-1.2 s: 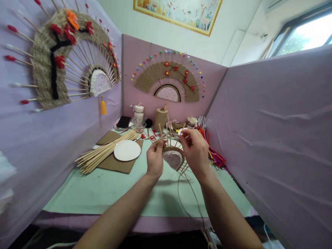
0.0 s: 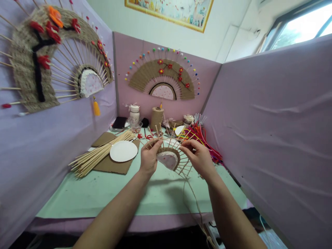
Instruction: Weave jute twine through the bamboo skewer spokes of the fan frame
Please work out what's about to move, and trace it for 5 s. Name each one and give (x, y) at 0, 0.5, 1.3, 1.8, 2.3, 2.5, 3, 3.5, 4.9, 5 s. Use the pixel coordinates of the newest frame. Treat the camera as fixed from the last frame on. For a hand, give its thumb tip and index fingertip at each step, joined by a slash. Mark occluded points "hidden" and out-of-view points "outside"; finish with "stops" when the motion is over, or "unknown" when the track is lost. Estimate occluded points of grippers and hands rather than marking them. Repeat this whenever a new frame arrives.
small fan frame with bamboo skewer spokes: (170, 152) (171, 152) (171, 153) (170, 152) (169, 152) (169, 152) (169, 154) (170, 154) (157, 161) (159, 161)
jute twine strand: (187, 173) (191, 172) (198, 169) (191, 180) (192, 184) (192, 186) (192, 185) (194, 186) (205, 183) (203, 187)
left hand: (163, 140)/(160, 139) (163, 141)/(160, 135) (163, 140)/(161, 140) (160, 138)/(157, 136) (158, 137)/(154, 136) (158, 137)/(154, 134) (158, 138)/(157, 135) (157, 137)/(159, 135) (147, 138)/(150, 135) (148, 139)/(151, 135)
right hand: (180, 146)/(181, 148) (185, 138)/(185, 140) (184, 126)/(182, 128) (187, 149)/(187, 152) (190, 152)/(189, 153) (190, 151)/(189, 154) (194, 151)/(194, 153) (194, 154)/(193, 157) (193, 153)/(194, 156) (185, 167)/(186, 171)

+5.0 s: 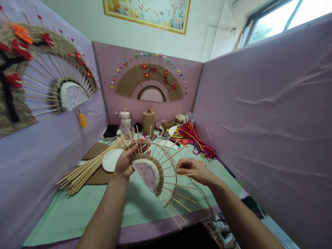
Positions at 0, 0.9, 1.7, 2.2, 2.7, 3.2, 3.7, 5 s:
small fan frame with bamboo skewer spokes: (151, 166) (164, 172) (160, 164) (164, 162) (161, 165) (159, 165) stops
jute twine strand: (196, 185) (187, 178) (180, 176) (186, 176) (178, 177) (168, 182) (161, 178) (170, 169)
left hand: (139, 145)/(141, 140) (153, 150)/(155, 148) (147, 151)/(148, 148) (152, 150)/(159, 144) (149, 150)/(153, 147) (149, 153)/(141, 150) (158, 147)/(159, 146) (154, 148)/(155, 152)
right hand: (176, 168)/(179, 171) (172, 156)/(170, 153) (161, 152)/(160, 146) (168, 150)/(166, 144) (168, 153)/(165, 149) (159, 151)/(158, 150) (157, 152)/(156, 152) (158, 150)/(158, 151)

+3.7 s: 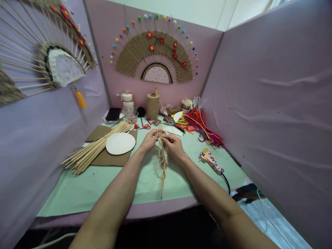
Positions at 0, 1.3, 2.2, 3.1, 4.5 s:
small fan frame with bamboo skewer spokes: (162, 152) (162, 152) (160, 150) (157, 150) (156, 149)
jute twine strand: (165, 163) (175, 155) (186, 148) (179, 157) (174, 149)
left hand: (163, 132)/(164, 132) (158, 133)/(159, 137) (155, 133)/(155, 134) (152, 131)/(152, 133) (157, 134)/(154, 121)
right hand: (162, 138)/(160, 137) (163, 135)/(163, 136) (168, 126)/(170, 128) (163, 144)/(164, 145) (162, 137)/(163, 138)

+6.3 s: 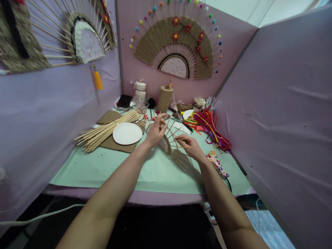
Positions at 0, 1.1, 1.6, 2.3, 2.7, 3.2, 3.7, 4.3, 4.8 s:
jute twine strand: (182, 147) (178, 143) (176, 143) (176, 142) (175, 142) (175, 141) (178, 141) (183, 143) (193, 152)
left hand: (166, 126)/(167, 115) (172, 132)/(167, 116) (161, 129)/(166, 123) (158, 128)/(165, 126) (154, 126)/(162, 123) (153, 125)/(158, 120) (169, 137)/(179, 125) (172, 135)/(178, 125) (173, 135)/(177, 125)
right hand: (177, 140)/(174, 141) (173, 136)/(175, 137) (172, 137)/(175, 137) (172, 137)/(175, 138) (171, 137)/(174, 138) (171, 137)/(174, 138) (174, 137)/(175, 137) (183, 143)/(184, 146) (193, 154)/(193, 156)

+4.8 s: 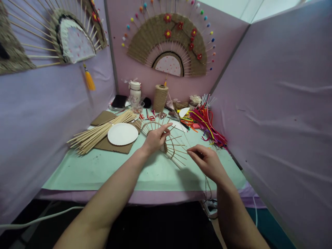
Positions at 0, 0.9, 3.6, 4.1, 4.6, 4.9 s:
small fan frame with bamboo skewer spokes: (163, 139) (164, 138) (151, 110) (136, 93) (147, 100) (150, 108)
jute twine strand: (188, 149) (176, 148) (221, 177) (201, 166) (189, 160) (183, 157)
left hand: (168, 133)/(172, 123) (167, 140)/(176, 132) (146, 117)/(157, 109) (130, 98)/(139, 90) (145, 108)/(159, 104) (150, 115)/(163, 114)
right hand: (188, 151)/(188, 154) (173, 149)/(175, 153) (230, 132)/(228, 144) unknown

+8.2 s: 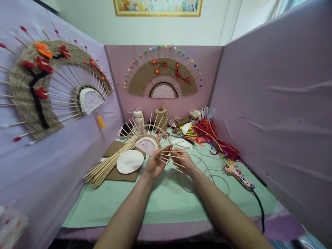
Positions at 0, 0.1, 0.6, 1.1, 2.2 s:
small fan frame with bamboo skewer spokes: (148, 139) (147, 139) (139, 138) (137, 139) (144, 140)
jute twine strand: (192, 173) (192, 173) (187, 172) (187, 171) (195, 159)
left hand: (162, 149)/(168, 145) (160, 148)/(166, 144) (153, 145)/(158, 139) (151, 144)/(154, 139) (152, 143)/(161, 140)
right hand: (170, 152)/(174, 155) (169, 153)/(172, 154) (177, 151)/(179, 153) (174, 155)/(176, 157) (167, 166)/(169, 168)

